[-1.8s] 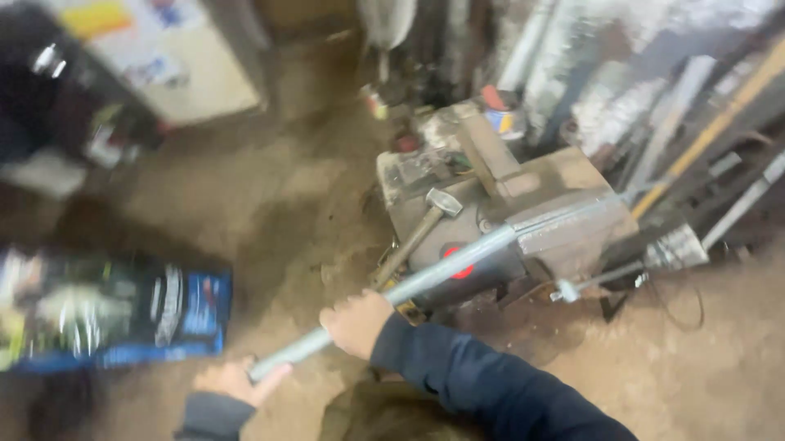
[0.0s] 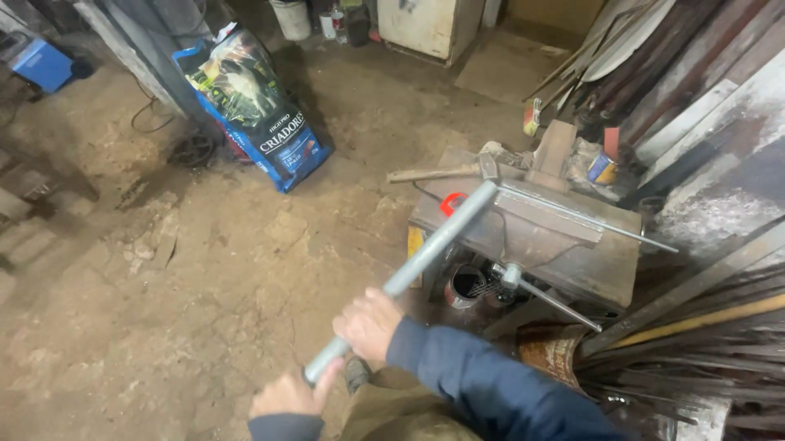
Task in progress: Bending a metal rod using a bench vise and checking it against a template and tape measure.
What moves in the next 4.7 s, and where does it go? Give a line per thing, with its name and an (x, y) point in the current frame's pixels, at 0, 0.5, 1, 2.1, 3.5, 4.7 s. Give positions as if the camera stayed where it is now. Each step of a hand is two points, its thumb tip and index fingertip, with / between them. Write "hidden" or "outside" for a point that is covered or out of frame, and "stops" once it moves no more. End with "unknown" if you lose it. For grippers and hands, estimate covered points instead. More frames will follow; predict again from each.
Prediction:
grey metal pipe: (402, 279) (361, 384) (555, 294) (733, 116) (709, 222) (709, 222)
thin steel rod: (546, 203) (597, 136) (597, 136) (597, 136) (588, 203) outside
steel vise handle: (552, 301) (552, 301) (552, 301) (552, 301) (542, 338) (578, 335)
right hand: (346, 335)/(353, 334) (344, 401)/(347, 396) (575, 288)/(563, 276) (717, 244)/(738, 251) (510, 370)/(535, 388) outside

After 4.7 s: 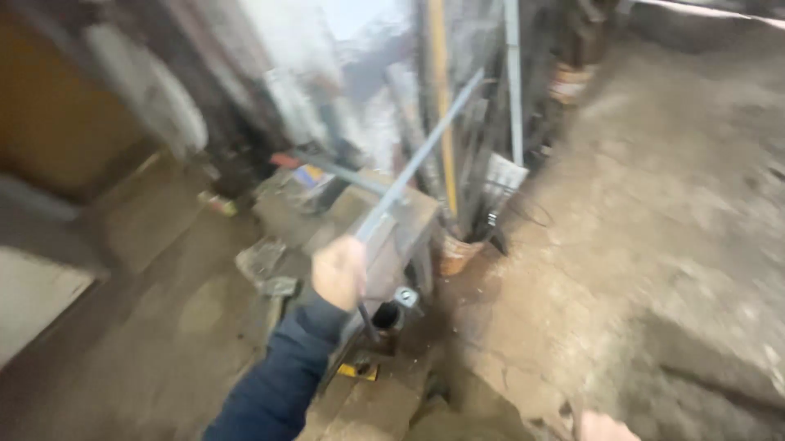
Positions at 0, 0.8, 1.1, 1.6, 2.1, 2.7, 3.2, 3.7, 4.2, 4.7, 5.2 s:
thin steel rod: (386, 202) (653, 381) outside outside outside outside outside outside outside outside outside
left hand: (356, 244)/(359, 269) (576, 309)/(545, 325) (730, 396)/(720, 403) outside outside outside outside outside outside outside (712, 378)/(695, 373)
right hand: (552, 418)/(569, 385) (608, 419)/(621, 440) outside outside outside outside outside outside outside outside outside

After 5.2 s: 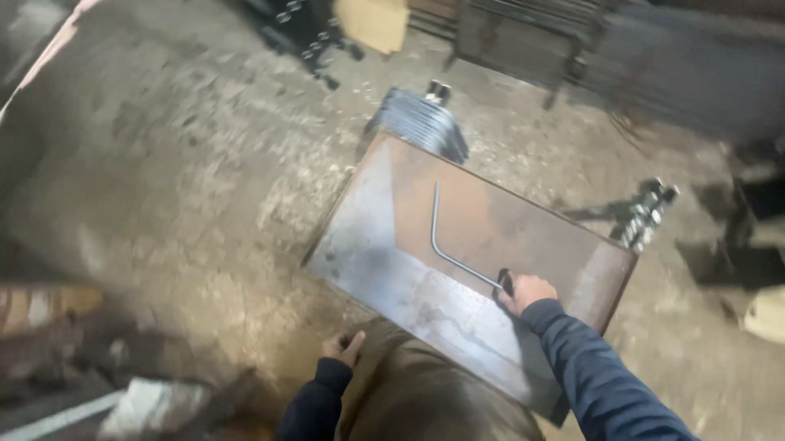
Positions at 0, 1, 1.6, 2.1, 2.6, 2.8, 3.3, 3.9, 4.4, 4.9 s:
thin steel rod: (467, 269) outside outside outside outside outside stops
left hand: (365, 333)/(363, 336) outside outside outside outside outside outside outside outside outside
right hand: (501, 292)/(508, 283) outside outside outside outside outside outside outside outside outside

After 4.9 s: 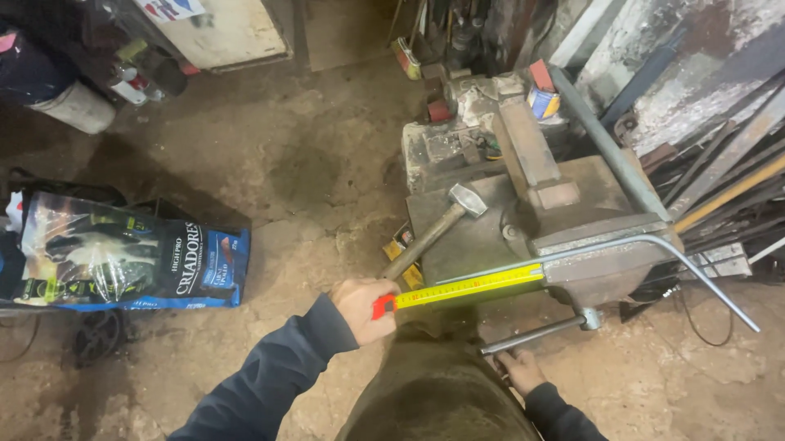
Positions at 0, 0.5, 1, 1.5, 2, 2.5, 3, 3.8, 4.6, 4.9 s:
thin steel rod: (599, 247) (599, 247) (576, 250) (579, 246) (576, 247) (588, 240) stops
red tape measure: (383, 306) (441, 290) (453, 268) (453, 268) (453, 268) (453, 268) (452, 305) (376, 324) (439, 284) (469, 256)
steel vise handle: (535, 334) (535, 334) (535, 334) (555, 318) (582, 295) (516, 329) (516, 329) (516, 329) (537, 325) (525, 326)
left hand: (389, 318)/(394, 297) (446, 299)/(442, 265) (500, 281)/(492, 275) (505, 271)/(493, 269) (501, 270)/(484, 268) (443, 244)/(434, 249) (453, 304)/(440, 265) (382, 331)/(382, 309) (440, 305)/(434, 272) (452, 265)/(446, 254)
right hand: (499, 350)/(494, 359) (489, 372)/(499, 363) (570, 371)/(580, 350) (532, 320)/(532, 314) (585, 282)/(613, 269) (518, 385)/(494, 370) (494, 339)/(497, 329) (501, 309)/(500, 304) (490, 337)/(508, 315) (483, 354)/(494, 323)

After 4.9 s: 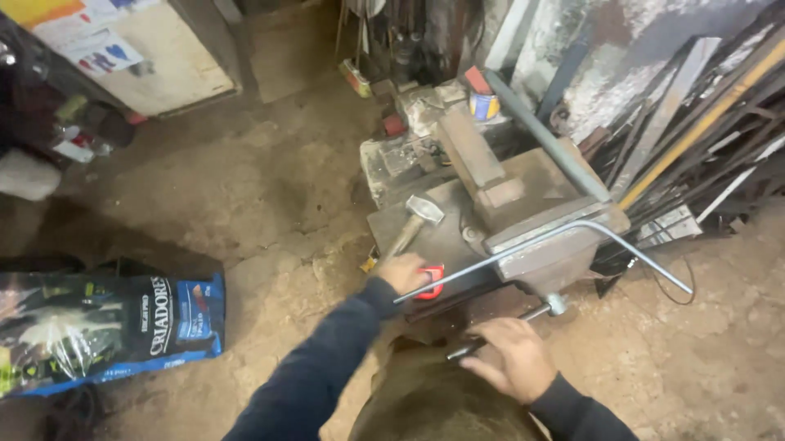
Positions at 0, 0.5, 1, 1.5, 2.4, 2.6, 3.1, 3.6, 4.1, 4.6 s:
thin steel rod: (542, 236) (529, 236) (517, 230) (520, 232) (532, 248) stops
red tape measure: (428, 283) (428, 283) (428, 283) (428, 283) (426, 358) (422, 400) (317, 370) (304, 333) (276, 332) (373, 328)
steel vise handle: (500, 331) (501, 322) (577, 266) (533, 303) (501, 338) stops
left hand: (428, 276)/(422, 266) (470, 267)/(464, 266) (464, 265)/(454, 263) (469, 266)/(456, 265) (430, 361)/(424, 330) (431, 393)/(426, 355) (330, 373)/(334, 350) (356, 337)/(357, 316) (355, 335)/(352, 318) (408, 337)/(400, 302)
right hand: (464, 364)/(471, 332) (421, 379)/(425, 357) (588, 264)/(587, 254) (487, 331)/(486, 314) (462, 371)/(449, 344) (437, 389)/(440, 387) (483, 332)/(471, 332) (488, 363)/(483, 361) (480, 371)/(475, 368) (462, 390)/(466, 383)

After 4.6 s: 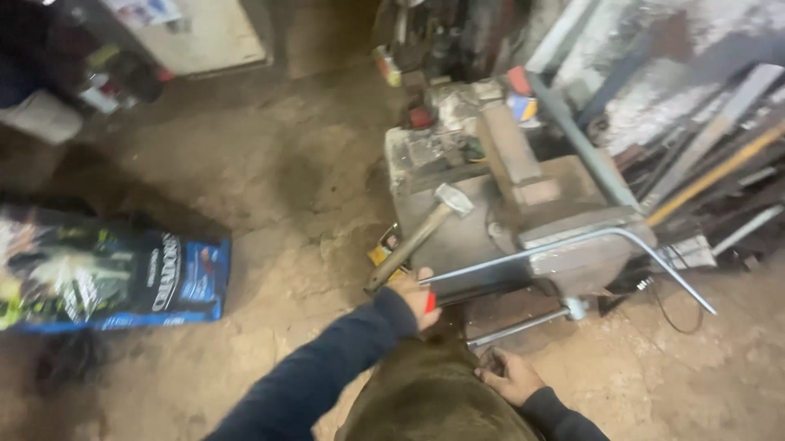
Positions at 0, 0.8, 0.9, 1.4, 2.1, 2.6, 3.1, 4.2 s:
thin steel rod: (570, 241) (544, 221) (541, 219) (538, 217) (539, 216) (544, 213) (558, 226) (558, 226)
red tape measure: (429, 303) hidden hidden hidden hidden hidden (446, 266) (373, 319)
steel vise handle: (519, 327) (516, 314) (504, 311) (510, 294) (529, 289) (490, 313) (506, 322) (506, 315)
left hand: (433, 317)/(427, 281) (484, 250)/(476, 250) (482, 249)/(473, 250) (478, 248)/(471, 249) (479, 248)/(470, 247) (483, 245)/(474, 243) (456, 295)/(444, 245) (382, 324)/(379, 300)
right hand: (480, 373)/(483, 366) (458, 357)/(462, 319) (433, 356)/(450, 335) (477, 332)/(474, 304) (512, 289)/(522, 283) (470, 349)/(452, 328) (472, 357)/(481, 347) (491, 275)/(484, 279)

